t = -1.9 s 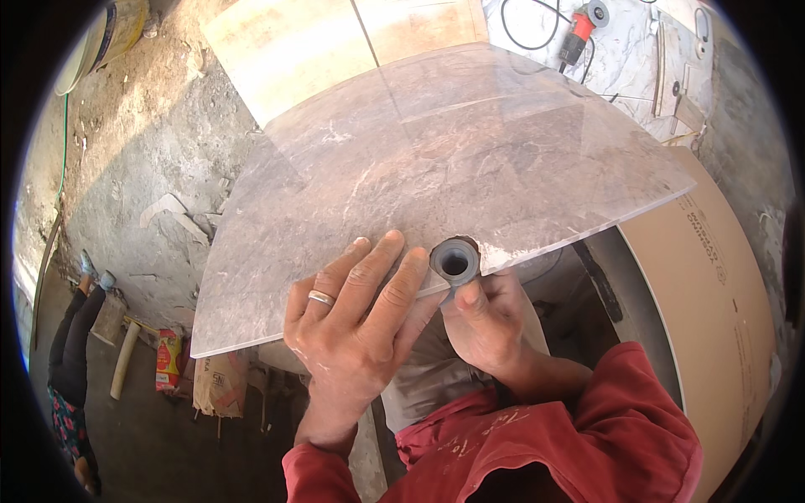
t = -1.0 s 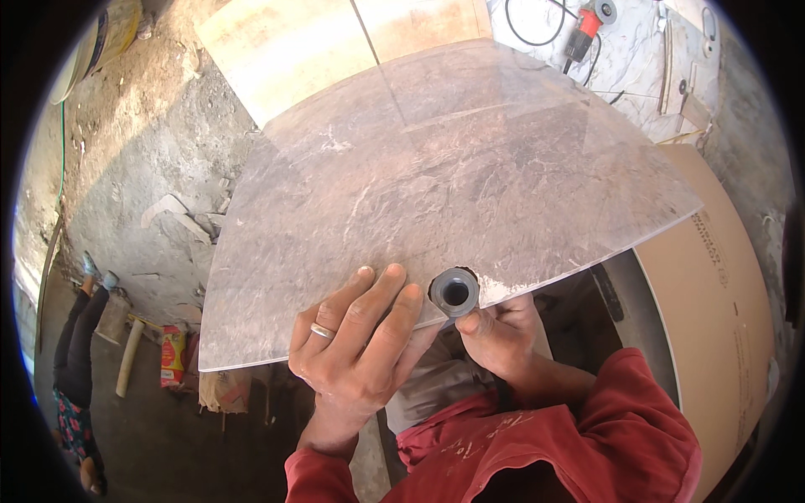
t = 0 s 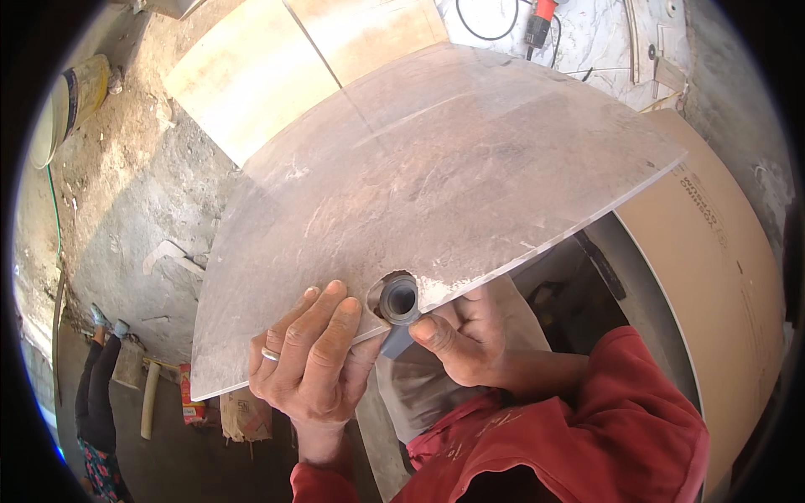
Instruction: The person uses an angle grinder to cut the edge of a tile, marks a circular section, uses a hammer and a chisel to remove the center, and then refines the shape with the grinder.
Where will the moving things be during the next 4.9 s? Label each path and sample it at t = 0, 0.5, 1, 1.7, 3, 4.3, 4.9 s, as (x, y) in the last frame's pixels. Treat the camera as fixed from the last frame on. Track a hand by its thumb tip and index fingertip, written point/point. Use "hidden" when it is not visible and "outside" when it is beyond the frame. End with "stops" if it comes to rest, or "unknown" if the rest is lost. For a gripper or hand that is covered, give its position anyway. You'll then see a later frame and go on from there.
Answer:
large grey-brown stone-pattern tile: (409, 195) (454, 110) (341, 13) (344, 158) (333, 245) (336, 255) (333, 258)
grey plastic pipe fitting: (399, 308) (492, 169) (457, 128) hidden hidden hidden hidden
long-handled metal pincers: hidden (476, 154) (476, 154) (503, 152) (359, 350) (385, 322) (356, 335)
left hand: (395, 333)/(358, 302) (291, 270)/(276, 241) (144, 234)/(107, 233) (251, 170)/(196, 160) (353, 286)/(351, 279) (355, 288)/(351, 286) (355, 297)/(354, 295)
right hand: (417, 329)/(421, 259) (491, 157)/(496, 150) (458, 124)/(463, 118) (491, 151)/(496, 151) (443, 343)/(429, 299) (445, 325)/(434, 289) (432, 321)/(416, 295)

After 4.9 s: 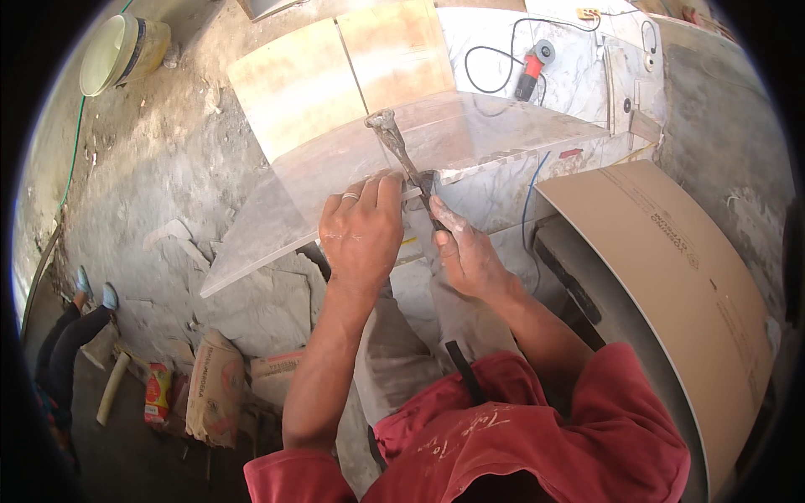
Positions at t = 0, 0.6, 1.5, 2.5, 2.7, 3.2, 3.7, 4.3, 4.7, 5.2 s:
large grey-brown stone-pattern tile: (384, 160) (386, 159) (384, 157) (377, 162) (377, 161) (368, 157) (366, 156) (368, 156) stops
long-handled metal pincers: (409, 167) (439, 164) (436, 158) (431, 165) (447, 164) (422, 160) (420, 161) (422, 162) (447, 163) (422, 162)
left hand: (389, 197)/(391, 191) (388, 198)/(395, 180) (398, 196)/(394, 184) (398, 194)/(395, 177) (397, 192)/(394, 175) (393, 189)/(390, 188) (396, 184)/(391, 170) (391, 187)/(389, 190) (397, 186)/(392, 173) (396, 192)/(393, 177)
right hand: (441, 237)/(432, 207) (449, 238)/(445, 203) (447, 238)/(441, 207) (442, 230)/(440, 197) (444, 239)/(444, 204) (441, 237)/(445, 204) (441, 233)/(446, 194) (441, 233)/(449, 190) (442, 233)/(444, 197) (440, 232)/(444, 194)

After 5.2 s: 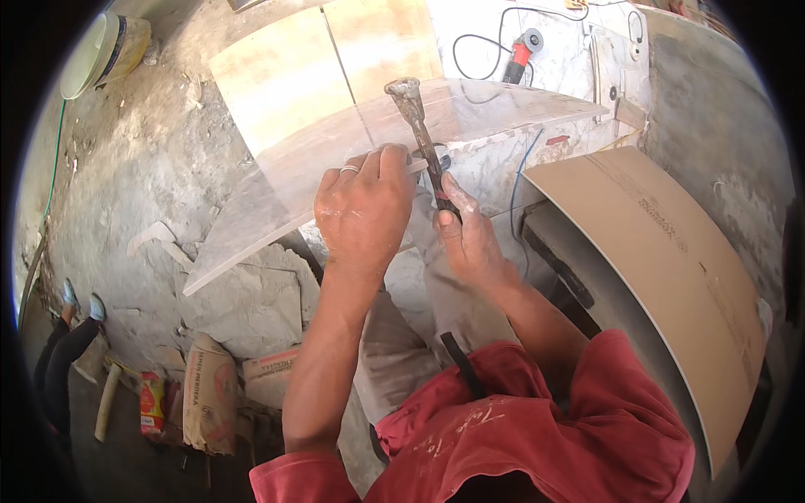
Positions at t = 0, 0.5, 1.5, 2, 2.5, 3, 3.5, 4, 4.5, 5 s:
long-handled metal pincers: (425, 145) (429, 142) (444, 141) (417, 141) (411, 145) (424, 144) (430, 142) (422, 144) (426, 144) (442, 141)

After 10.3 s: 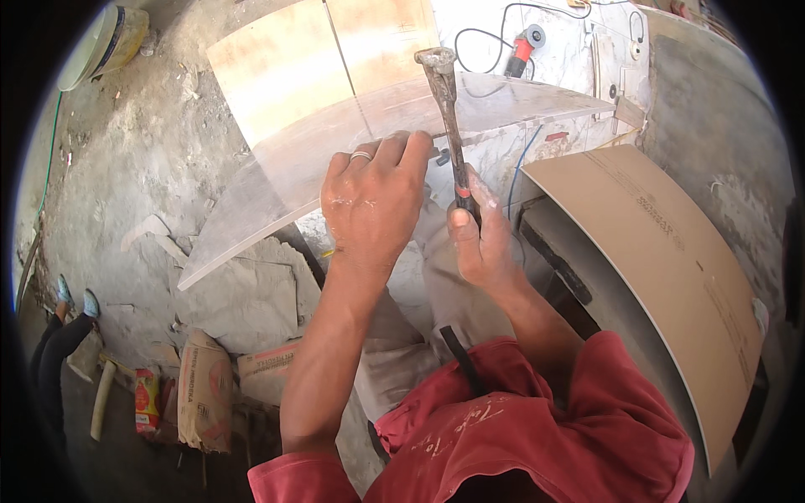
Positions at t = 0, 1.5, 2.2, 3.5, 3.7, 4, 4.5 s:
large grey-brown stone-pattern tile: (375, 127) (391, 121) (394, 120) (400, 121) (401, 123) (401, 119) (404, 116)
long-handled metal pincers: (453, 130) (430, 130) (436, 129) (429, 127) (415, 134) (434, 129) (409, 135)
left hand: (408, 161)/(410, 154) (404, 159)/(398, 149) (398, 161)/(396, 147) (401, 166)/(396, 157) (400, 164)/(397, 154) (398, 162)/(396, 148) (397, 157)/(392, 148)
right hand: (455, 210)/(463, 166) (446, 204)/(447, 161) (450, 209)/(444, 169) (454, 206)/(443, 172) (448, 206)/(438, 175) (453, 205)/(440, 174) (452, 193)/(434, 175)

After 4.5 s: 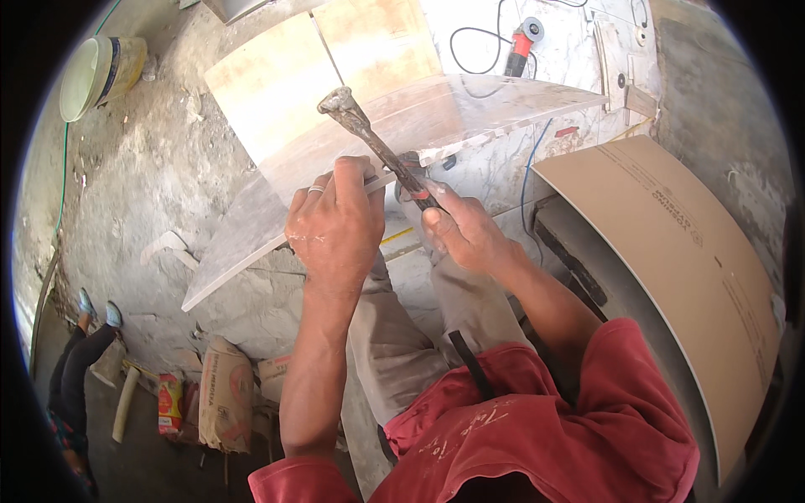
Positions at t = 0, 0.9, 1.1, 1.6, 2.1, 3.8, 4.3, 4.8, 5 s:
large grey-brown stone-pattern tile: (372, 141) (366, 139) (365, 138) (362, 139) (358, 138) (345, 139) (344, 137) (338, 141) (337, 142)
long-handled metal pincers: (386, 155) (387, 148) (388, 148) (390, 143) (416, 136) (399, 136) (409, 133) (397, 137) (399, 136)
left hand: (371, 181)/(361, 175) (375, 181)/(364, 175) (375, 183)/(364, 170) (375, 180)/(362, 172) (382, 176)/(360, 167) (369, 167)/(359, 156) (368, 169)/(359, 156) (364, 174)/(369, 166) (364, 178)/(371, 169)
right hand: (430, 212)/(416, 192) (427, 219)/(415, 189) (426, 218)/(415, 192) (425, 215)/(416, 181) (427, 220)/(421, 184) (424, 218)/(426, 179) (422, 215)/(428, 170) (419, 212)/(422, 169) (417, 214)/(422, 176)

